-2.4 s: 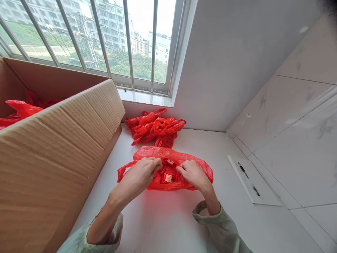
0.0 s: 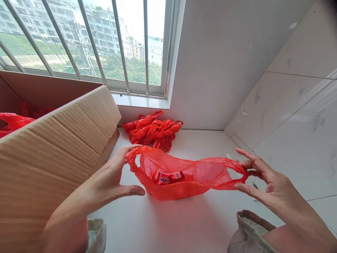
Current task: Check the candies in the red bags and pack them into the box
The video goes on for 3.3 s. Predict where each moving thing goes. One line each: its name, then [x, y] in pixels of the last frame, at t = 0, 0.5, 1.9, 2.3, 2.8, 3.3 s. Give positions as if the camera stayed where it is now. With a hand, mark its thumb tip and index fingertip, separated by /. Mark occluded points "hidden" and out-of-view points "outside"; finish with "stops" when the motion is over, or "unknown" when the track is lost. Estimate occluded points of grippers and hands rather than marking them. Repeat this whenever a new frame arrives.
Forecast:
red plastic bag of candies: [179, 179] [183, 181] [177, 192] [164, 199] [174, 197] [175, 198]
left hand: [144, 187]/[145, 149] [157, 169]/[162, 174] unknown
right hand: [236, 180]/[237, 151] [226, 168]/[220, 168] [182, 176]/[176, 165] [179, 191]/[176, 193] [180, 161]/[171, 174] [179, 170]/[175, 176]

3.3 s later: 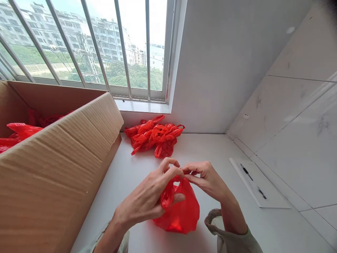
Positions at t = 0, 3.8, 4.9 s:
red plastic bag of candies: [178, 206] [33, 118] [33, 118]
red plastic bag of candies: [165, 146] [164, 150] [165, 183]
right hand: [182, 176]/[178, 182] [171, 151]/[168, 149] [170, 172]/[167, 163]

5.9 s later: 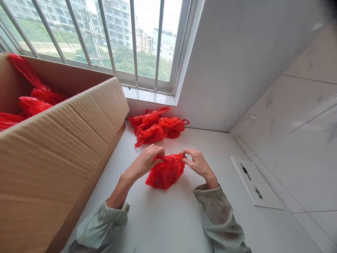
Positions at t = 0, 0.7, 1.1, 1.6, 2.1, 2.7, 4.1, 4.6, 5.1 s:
red plastic bag of candies: [166, 171] [167, 173] [168, 165] [169, 161] [171, 160] [169, 164] [169, 168] [170, 162] [171, 167]
left hand: [163, 158]/[162, 162] [167, 159]/[168, 162] [157, 146]/[153, 146] [148, 142]/[148, 137] [157, 148]/[156, 161] [153, 160]/[144, 169] [147, 177]/[148, 176] [145, 167]/[154, 164] [146, 170]/[154, 167]
right hand: [184, 158]/[183, 161] [174, 158]/[175, 150] [184, 148]/[184, 150] [193, 145]/[195, 139] [211, 148]/[210, 140] [180, 162]/[184, 164] unknown

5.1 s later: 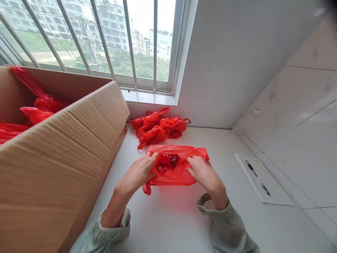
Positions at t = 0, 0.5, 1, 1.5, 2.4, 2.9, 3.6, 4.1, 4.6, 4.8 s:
red plastic bag of candies: [174, 167] [166, 162] [167, 161] [167, 165] [167, 172] stops
dark red packet with gold characters: [165, 162] [170, 160] [173, 158] [168, 168] [169, 166] [172, 166] [170, 164] [168, 161] [174, 159] [174, 159]
left hand: [150, 173]/[157, 168] [148, 169]/[159, 162] [147, 168]/[158, 163] [146, 178]/[157, 169] [167, 165]/[165, 168] [164, 164]/[162, 170] [163, 161]/[163, 168] [160, 154]/[158, 162] [172, 158]/[170, 160] [173, 165]/[169, 165]
right hand: [190, 167]/[187, 168] [167, 165]/[159, 151] [183, 156]/[176, 154] [170, 162]/[172, 166] [175, 157]/[175, 163] [176, 156]/[176, 161] [178, 154]/[174, 157] [179, 152]/[177, 156] [172, 162]/[174, 166] [177, 159]/[176, 161]

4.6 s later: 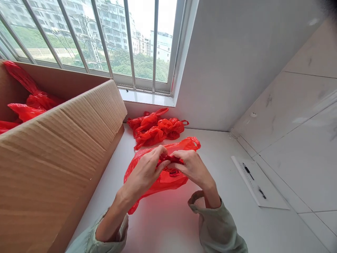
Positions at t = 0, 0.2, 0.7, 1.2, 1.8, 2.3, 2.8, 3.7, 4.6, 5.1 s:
red plastic bag of candies: [163, 174] [163, 174] [163, 174] [163, 174] [163, 174] [163, 174] [163, 172] [163, 172] [169, 165] [166, 169]
dark red packet with gold characters: [171, 161] [171, 162] [175, 160] [173, 163] [175, 161] [172, 158] [175, 157] [163, 166] stops
left hand: [169, 160]/[167, 162] [170, 168]/[166, 167] [170, 168]/[166, 158] [163, 154]/[158, 165] [163, 153]/[161, 159] [167, 169]/[170, 154] [157, 163]/[163, 150] unknown
right hand: [169, 164]/[171, 168] [174, 161]/[173, 163] [179, 155]/[178, 155] [178, 158]/[175, 159] [180, 157]/[176, 158] [177, 154]/[174, 155] [180, 155]/[181, 159] [185, 161]/[178, 155] [201, 148]/[203, 134] [211, 147]/[212, 136]

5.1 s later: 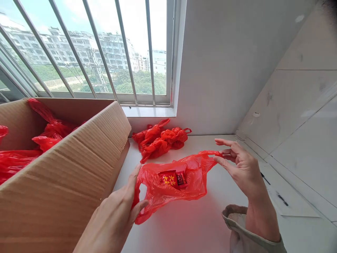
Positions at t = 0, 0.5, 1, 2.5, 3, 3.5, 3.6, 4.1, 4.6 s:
red plastic bag of candies: [173, 182] [177, 178] [185, 173] [179, 176] [178, 175] [179, 174] [179, 173] [177, 178] [173, 173]
left hand: [147, 194]/[143, 165] [135, 158]/[119, 145] [154, 161]/[138, 138] [142, 161]/[129, 142] [148, 169]/[138, 144] [140, 164]/[136, 168] [136, 162]/[134, 164] [137, 162]/[137, 161] [130, 160]/[130, 160]
right hand: [216, 155]/[215, 143] [235, 145]/[236, 136] [229, 147]/[239, 126] [234, 146]/[236, 136] [219, 170]/[213, 166] [229, 149]/[228, 146] [229, 148]/[228, 145] [229, 164]/[219, 162] [211, 170]/[211, 170]

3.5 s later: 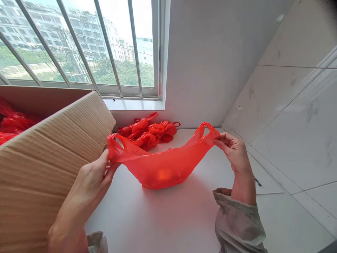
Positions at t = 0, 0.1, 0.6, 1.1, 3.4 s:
red plastic bag of candies: [163, 167] [163, 167] [163, 171] [160, 167] [154, 177]
left hand: [122, 160]/[118, 165] [118, 158]/[116, 161] [119, 158]/[120, 157] [111, 156]/[112, 157] [117, 156]/[113, 148]
right hand: [213, 141]/[212, 138] [213, 140]/[212, 138] [213, 155]/[205, 154] [197, 162]/[197, 162] [188, 174]/[187, 168]

